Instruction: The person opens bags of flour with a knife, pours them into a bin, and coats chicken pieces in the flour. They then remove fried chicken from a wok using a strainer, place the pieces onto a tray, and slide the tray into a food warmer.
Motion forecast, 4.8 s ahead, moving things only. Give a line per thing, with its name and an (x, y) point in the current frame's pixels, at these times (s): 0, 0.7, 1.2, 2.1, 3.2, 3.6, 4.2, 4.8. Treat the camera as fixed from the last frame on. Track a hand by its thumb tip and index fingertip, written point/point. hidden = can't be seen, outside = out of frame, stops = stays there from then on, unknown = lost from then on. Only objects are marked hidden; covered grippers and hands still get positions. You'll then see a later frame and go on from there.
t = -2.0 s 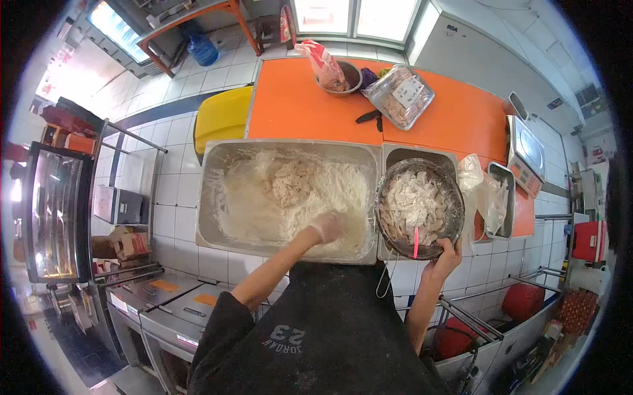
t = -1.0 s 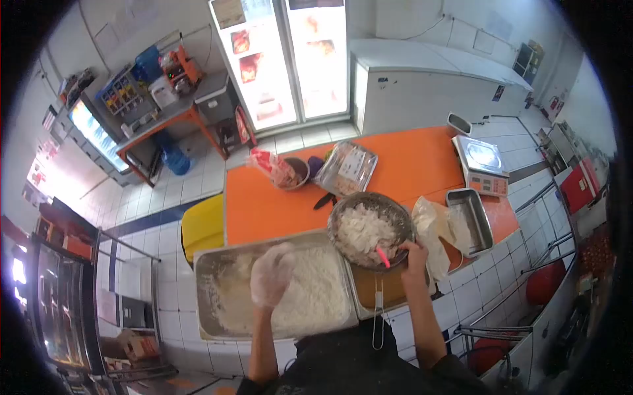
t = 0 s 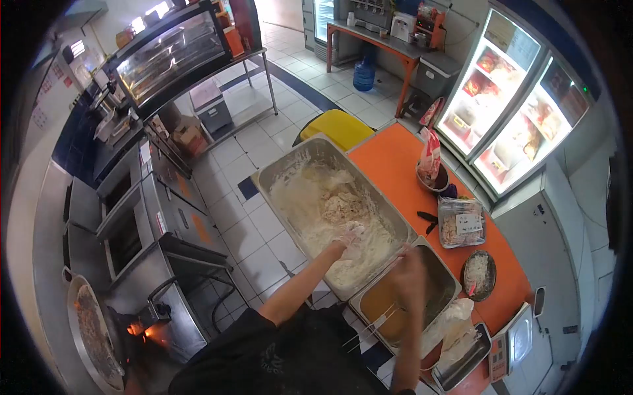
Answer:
large long-handled strainer: hidden (94, 327) (94, 327) (94, 324) (86, 329) (76, 350) outside outside
batch of fried chicken pieces: (90, 321) (90, 321) (90, 321) (92, 321) (83, 329) (73, 349) outside outside
single fried chicken piece: hidden hidden hidden (60, 342) (49, 334) hidden hidden outside
left hand: (361, 225)/(364, 227) (248, 314)/(245, 298) (108, 365)/(109, 357) outside outside outside outside outside
right hand: (403, 265)/(413, 251) (358, 229)/(361, 223) (233, 280)/(230, 267) (109, 360)/(110, 361) (119, 351)/(119, 351) (120, 385)/(120, 384) outside outside

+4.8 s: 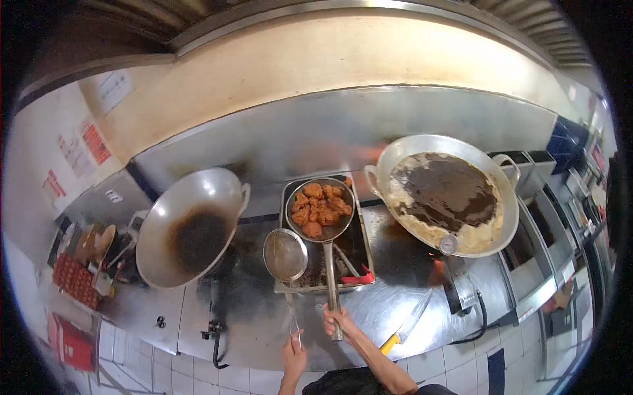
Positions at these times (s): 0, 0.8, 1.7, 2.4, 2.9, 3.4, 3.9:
large long-handled strainer: (320, 209) (320, 213) (325, 211) (329, 225) (329, 231) (336, 228) (341, 233)
small wire-handled sieve: (285, 255) (298, 256) hidden hidden hidden hidden hidden
red-handled tongs: (354, 272) (354, 272) hidden (330, 171) (325, 186) (317, 188) (315, 193)
batch of fried chicken pieces: (320, 207) (320, 212) (319, 209) (327, 224) (328, 230) (333, 225) (339, 230)
left hand: (296, 335)/(299, 330) (296, 327)/(290, 320) (389, 224)/(382, 224) (314, 135)/(312, 142) (321, 165)/(316, 167) (327, 190)/(321, 189) (315, 196)/(315, 187)
right hand: (325, 308)/(323, 303) (326, 292)/(331, 294) (342, 310)/(342, 301) (372, 341)/(371, 330) (383, 354)/(381, 339) (384, 347)/(382, 332) (382, 356)/(380, 339)

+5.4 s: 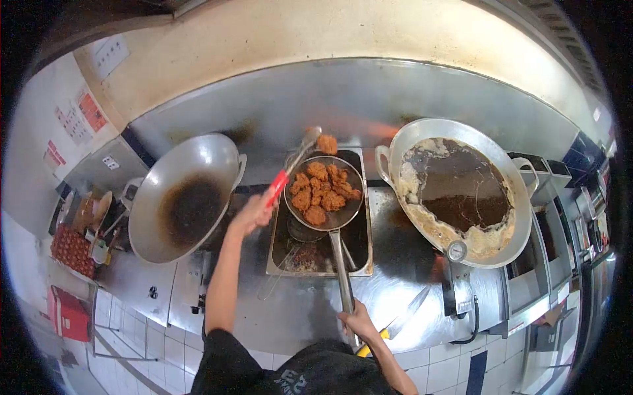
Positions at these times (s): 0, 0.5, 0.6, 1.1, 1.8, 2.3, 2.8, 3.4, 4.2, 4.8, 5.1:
red-handled tongs: (290, 168) (291, 217) (287, 209) (331, 283) (384, 288) hidden hidden hidden hidden hidden hidden
left hand: (275, 187)/(274, 204) (281, 239)/(280, 253) (280, 232)/(282, 249) (312, 300)/(285, 300) (398, 275)/(373, 279) (500, 377)/(502, 372) (545, 357)/(547, 349) (578, 326)/(576, 325) unknown
right hand: (338, 311)/(342, 307) (325, 287)/(326, 292) (319, 288)/(319, 295) (359, 317)/(344, 313) (464, 372)/(458, 370) outside (510, 391)/(504, 393) unknown

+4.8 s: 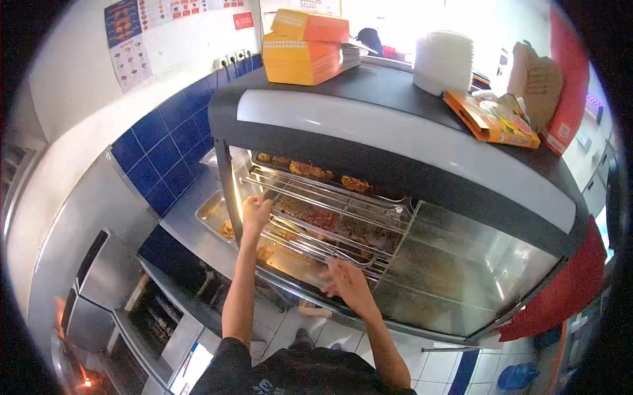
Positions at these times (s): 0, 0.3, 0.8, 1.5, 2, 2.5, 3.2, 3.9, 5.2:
metal tray: (321, 227) (313, 228) (308, 276) (226, 376) outside outside outside outside outside
left hand: (267, 200)/(264, 200) (263, 245)/(265, 249) (224, 320)/(250, 325) outside outside outside outside outside outside
right hand: (329, 266)/(331, 258) (338, 245)/(344, 238) (357, 313)/(363, 304) (282, 348)/(276, 344) outside outside outside outside outside

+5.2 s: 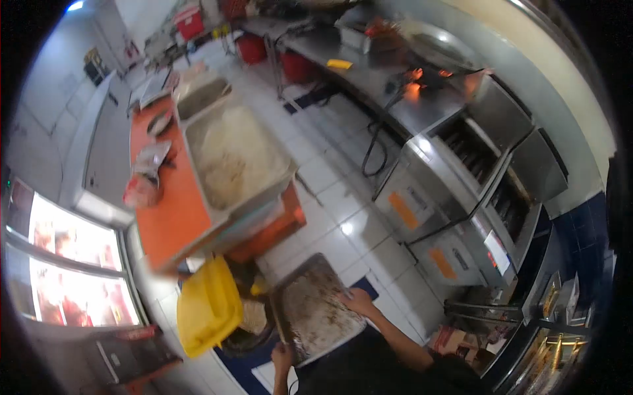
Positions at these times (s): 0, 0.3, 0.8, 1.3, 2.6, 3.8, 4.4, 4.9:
large long-handled strainer: (381, 32) (381, 32) (381, 32) (381, 32) (355, 11) (360, 46) (357, 15) (361, 18)
metal tray: (316, 308) (394, 234) (377, 114) (353, 60) (348, 40) (354, 55) (354, 58) (347, 55)
batch of fried chicken pieces: (381, 29) (381, 29) (381, 29) (381, 29) (355, 7) (359, 71) (361, 70) (354, 67)
left hand: (288, 341)/(285, 341) (344, 264)/(340, 265) (322, 83)/(321, 83) (321, 24)/(323, 26) (305, 11)/(306, 13) (288, 45)/(290, 44) (303, 35)/(305, 35) (331, 21)/(330, 25)
right hand: (341, 292)/(349, 297) (424, 247)/(425, 247) (409, 130)/(411, 128) (373, 70)/(375, 71) (349, 48)/(354, 49) (351, 64)/(356, 63) (347, 68)/(350, 70) (341, 64)/(345, 64)

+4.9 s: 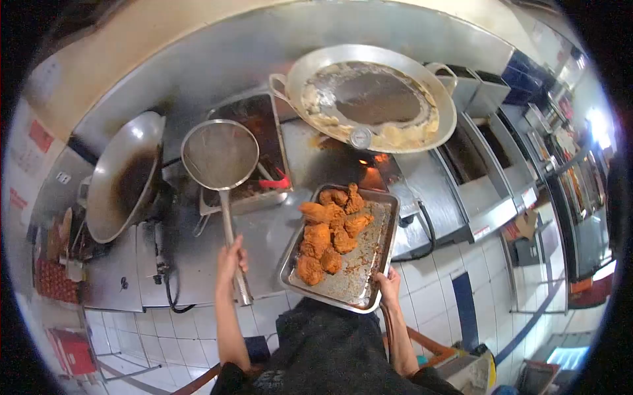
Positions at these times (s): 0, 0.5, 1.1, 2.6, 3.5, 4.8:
large long-handled strainer: (220, 154) (242, 124) (242, 124) (242, 124) hidden hidden
metal tray: (339, 247) (342, 251) (334, 247) (461, 264) (565, 241) (590, 187)
batch of fried chicken pieces: (329, 234) (329, 233) (325, 233) (494, 254) (576, 231) (591, 181)
single fried chicken piece: (315, 210) (279, 225) (276, 221) hidden hidden hidden
left hand: (241, 238)/(244, 240) (275, 253)/(271, 247) (285, 225)/(274, 216) (407, 236)/(395, 247) (554, 212)/(547, 216) (579, 178)/(579, 179)
right hand: (376, 272)/(375, 266) (371, 282)/(371, 275) (360, 279)/(360, 272) (480, 301)/(465, 308) (571, 268)/(563, 273) (587, 185)/(586, 188)

